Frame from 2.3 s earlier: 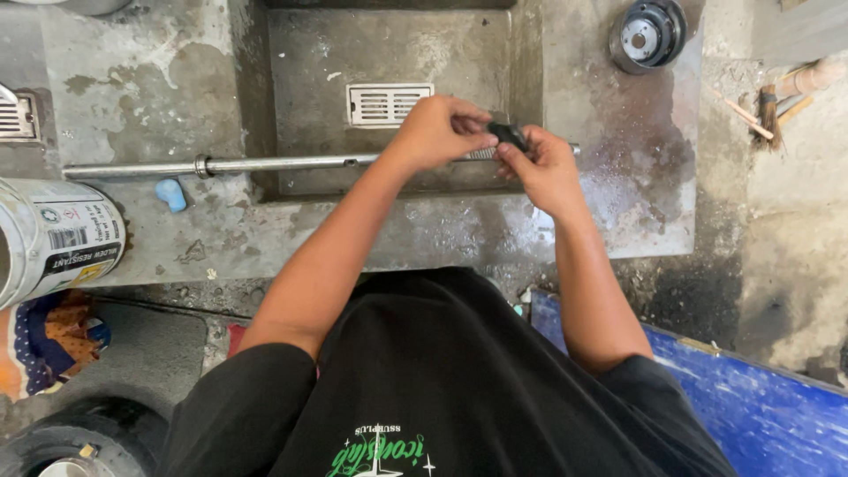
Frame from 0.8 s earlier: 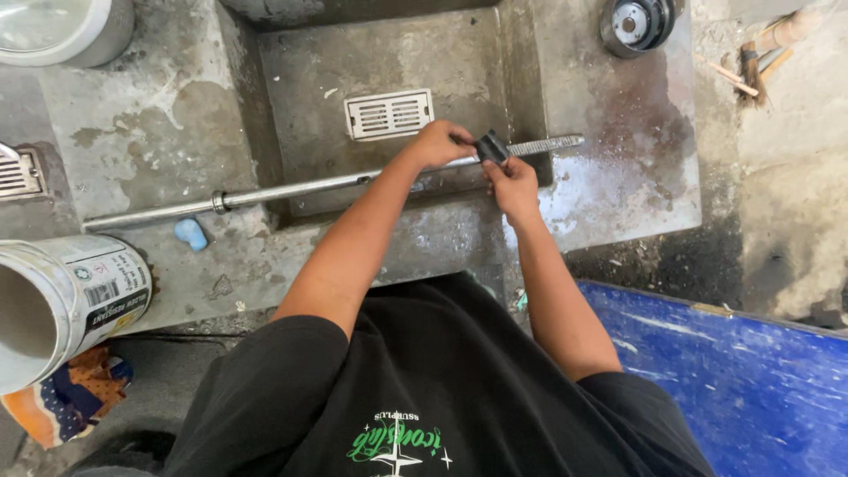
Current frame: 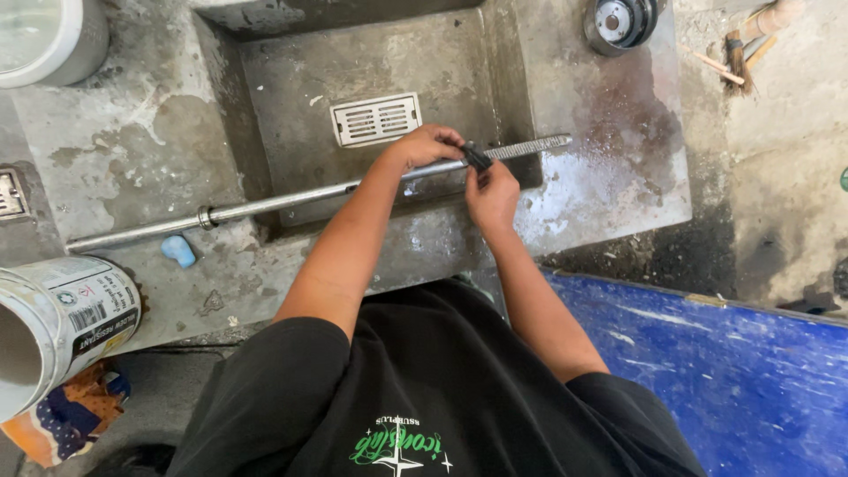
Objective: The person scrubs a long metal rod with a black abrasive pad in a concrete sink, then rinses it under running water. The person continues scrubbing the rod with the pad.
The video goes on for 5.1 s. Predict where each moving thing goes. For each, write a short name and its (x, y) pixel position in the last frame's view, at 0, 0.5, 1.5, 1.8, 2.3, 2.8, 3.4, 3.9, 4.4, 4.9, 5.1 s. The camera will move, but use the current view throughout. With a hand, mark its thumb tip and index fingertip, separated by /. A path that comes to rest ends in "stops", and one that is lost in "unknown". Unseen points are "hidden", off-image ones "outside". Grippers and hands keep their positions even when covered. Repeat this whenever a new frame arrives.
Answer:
black abrasive pad: (476, 158) (474, 155) (474, 155) (484, 150) (495, 141) (486, 150) (483, 154) (480, 145) (481, 155) (481, 153) (477, 148)
left hand: (470, 156)/(472, 146) (469, 153)/(466, 147) (466, 162)/(457, 141) (474, 151)/(466, 143) (484, 142)/(481, 137) (460, 173)/(437, 168) stops
right hand: (470, 164)/(479, 171) (470, 169)/(483, 176) (470, 165)/(481, 164) (476, 164)/(491, 159) (483, 151)/(489, 148) (481, 154)/(495, 153) (478, 156)/(491, 153) stops

